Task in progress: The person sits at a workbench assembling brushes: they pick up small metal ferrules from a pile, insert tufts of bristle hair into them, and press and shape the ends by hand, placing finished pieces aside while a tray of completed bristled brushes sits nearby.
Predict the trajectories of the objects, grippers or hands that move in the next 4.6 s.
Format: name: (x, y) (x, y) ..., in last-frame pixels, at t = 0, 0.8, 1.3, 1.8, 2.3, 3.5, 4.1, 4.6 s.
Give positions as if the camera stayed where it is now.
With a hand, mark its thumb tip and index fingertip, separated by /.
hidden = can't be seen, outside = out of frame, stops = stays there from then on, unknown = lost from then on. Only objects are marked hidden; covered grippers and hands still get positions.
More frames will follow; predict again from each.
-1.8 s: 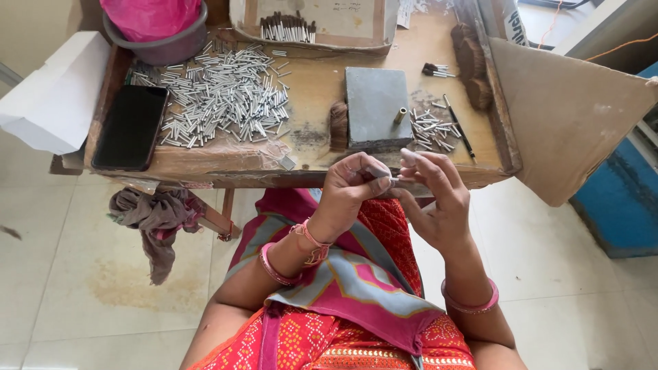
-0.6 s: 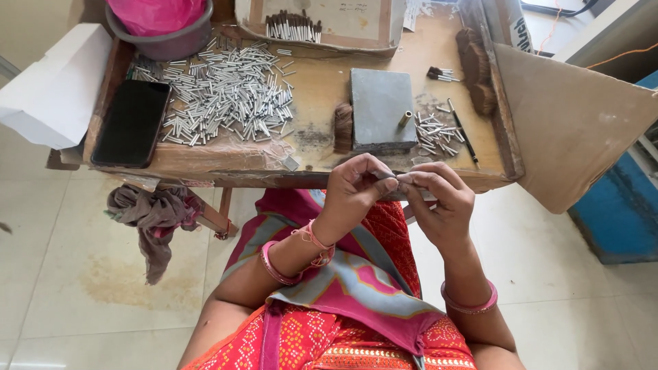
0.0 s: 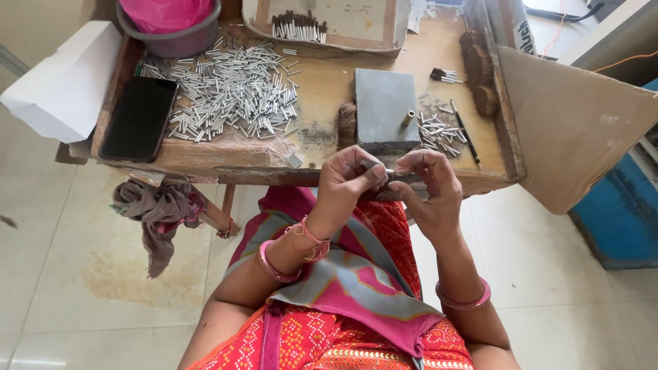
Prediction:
small silver metal ferrule: (390, 172) (393, 177) (399, 183) (400, 188) (402, 190) hidden hidden hidden
left hand: (381, 167)/(376, 170) (386, 169)/(379, 178) (394, 179)/(385, 184) (392, 182)/(385, 193) (400, 191)/(390, 188) (341, 85)/(347, 86) (323, 91)/(331, 91) (335, 129)/(334, 118)
right hand: (390, 184)/(405, 165) (397, 179)/(406, 178) (400, 184)/(406, 180) (404, 188)/(408, 180) (404, 192)/(409, 185) (341, 148)/(342, 133) (346, 132)/(344, 121) (344, 129)/(346, 123)

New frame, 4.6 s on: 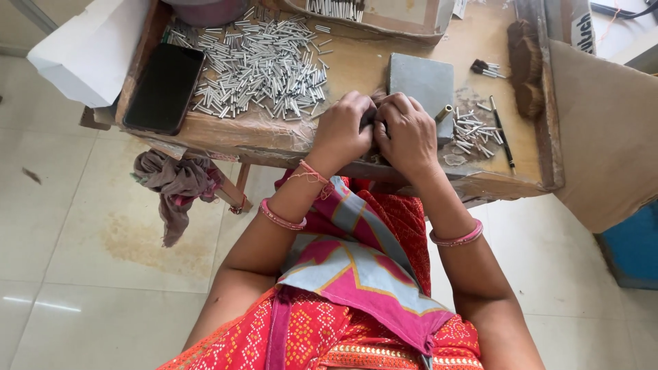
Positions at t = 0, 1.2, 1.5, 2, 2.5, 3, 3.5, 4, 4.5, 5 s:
small tuft of brown bristles: hidden (388, 170) (405, 169) (413, 177) (400, 183) (403, 182) (431, 179) (421, 176) hidden hidden
left hand: (369, 123)/(370, 110) (368, 133)/(379, 102) (391, 175)/(413, 159) (407, 172)/(405, 171) (363, 140)/(369, 138) (349, 134)/(357, 124) (420, 181)/(429, 170) (406, 187)/(417, 175) (331, 124)/(342, 105) (372, 134)/(373, 120)
right hand: (379, 124)/(382, 117) (391, 171)/(394, 165) (407, 177)/(409, 168) (406, 184)/(420, 168) (409, 183)/(411, 178) (408, 181)/(412, 176) (445, 177)/(438, 175) (422, 189)/(425, 177) (387, 135)/(385, 130) (381, 133)/(384, 124)

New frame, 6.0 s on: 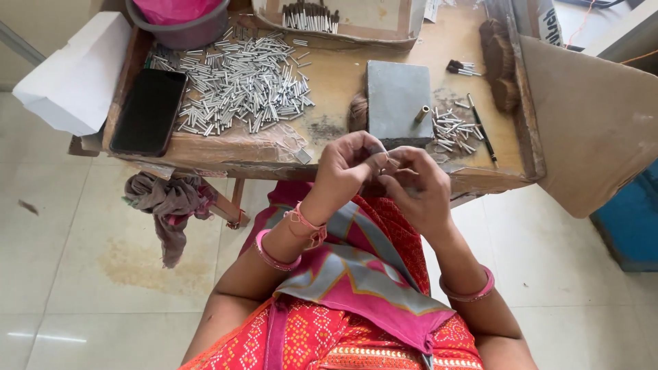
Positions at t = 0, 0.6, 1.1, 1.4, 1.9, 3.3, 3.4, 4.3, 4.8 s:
small silver metal ferrule: hidden hidden hidden (413, 169) (410, 176) (418, 188) (418, 189) (424, 197) (424, 201)
small tuft of brown bristles: (385, 168) (391, 172) (396, 169) (414, 169) hidden hidden hidden hidden hidden
left hand: (383, 156)/(380, 155) (311, 104)/(315, 97) (380, 150)/(385, 145) (401, 172)/(406, 163) (403, 191)/(410, 183) (409, 189)/(404, 184) (409, 190)/(406, 187) (416, 202)/(409, 197) (421, 203)/(411, 203)
right hand: (378, 183)/(385, 164) (397, 173)/(400, 168) (402, 171)/(403, 167) (426, 167)/(418, 168) (425, 193)/(416, 177) (427, 195)/(434, 176) (430, 192)/(432, 182) (424, 201)/(435, 195) (424, 204)/(432, 199)

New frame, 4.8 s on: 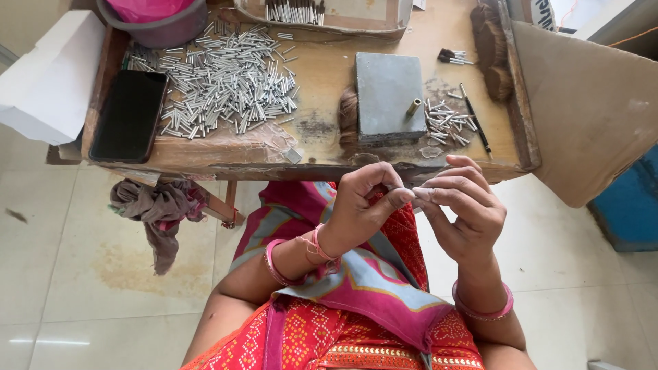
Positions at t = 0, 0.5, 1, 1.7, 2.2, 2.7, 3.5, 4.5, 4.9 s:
small silver metal ferrule: (413, 193) (413, 195) (411, 197) (411, 196) (402, 202) hidden hidden hidden hidden
small tuft of brown bristles: hidden hidden hidden hidden hidden hidden hidden (356, 159) (371, 154)
left hand: (411, 195)/(400, 196) (409, 199)/(399, 196) (409, 201)/(399, 204) (407, 200)/(395, 203) (403, 209)/(386, 201) (350, 119)/(346, 100) (339, 122)/(340, 114) (334, 126)/(332, 87) (351, 158)/(374, 143)
right hand: (413, 197)/(422, 191) (413, 201)/(423, 195) (410, 204)/(421, 199) (411, 201)/(420, 194) (409, 211)/(404, 204) (431, 123)/(441, 113) (352, 134)/(350, 120) (361, 165)/(360, 158) (380, 161)/(382, 152)

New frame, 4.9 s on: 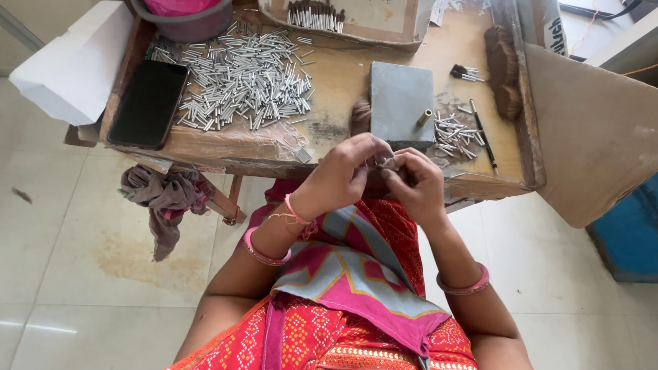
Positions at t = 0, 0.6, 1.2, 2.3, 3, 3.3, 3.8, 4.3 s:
small silver metal ferrule: hidden hidden hidden hidden (409, 180) (405, 188) (410, 183) (414, 192)
small tuft of brown bristles: (382, 164) (398, 179) (353, 148) (377, 177) (409, 177) hidden hidden hidden
left hand: (363, 167)/(387, 154) (384, 176)/(391, 171) (340, 146)/(337, 145) (294, 126)/(299, 117) (396, 177)/(403, 171) (397, 193)/(403, 177) (402, 187)/(398, 178) (407, 194)/(399, 188)
right hand: (390, 172)/(393, 163) (402, 181)/(411, 174) (366, 157)/(368, 144) (384, 178)/(385, 174) (420, 177)/(413, 176) (420, 187)/(413, 178) (439, 195)/(441, 187) (428, 198)/(428, 193)

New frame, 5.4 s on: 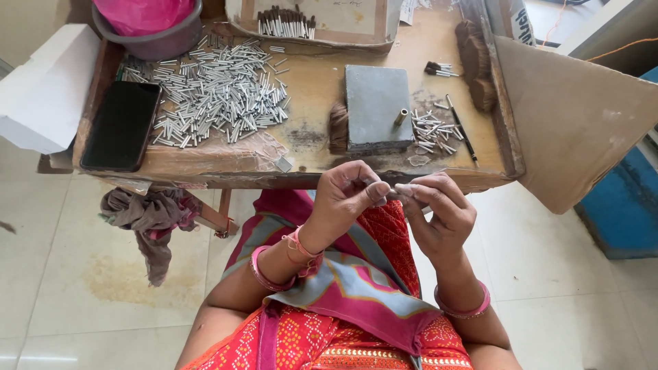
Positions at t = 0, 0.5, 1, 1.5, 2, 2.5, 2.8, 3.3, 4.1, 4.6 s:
small silver metal ferrule: (393, 191) (397, 193) (403, 201) (400, 204) hidden hidden hidden hidden hidden hidden
left hand: (382, 185)/(378, 190) (392, 192)/(385, 188) (399, 202)/(387, 205) (394, 202)/(384, 200) (380, 164)/(355, 111) (321, 114)/(325, 101) (334, 118)/(330, 107) (336, 137)/(333, 126) (284, 121)/(288, 105) (356, 181)/(365, 171)
right hand: (400, 193)/(404, 184) (399, 191)/(407, 189) (404, 205)/(412, 201) (408, 211)/(413, 202) (409, 146)/(411, 143) (351, 150)/(350, 143) (342, 139)/(341, 126) (344, 136)/(344, 129) (354, 171)/(354, 164) (374, 179)/(368, 176)

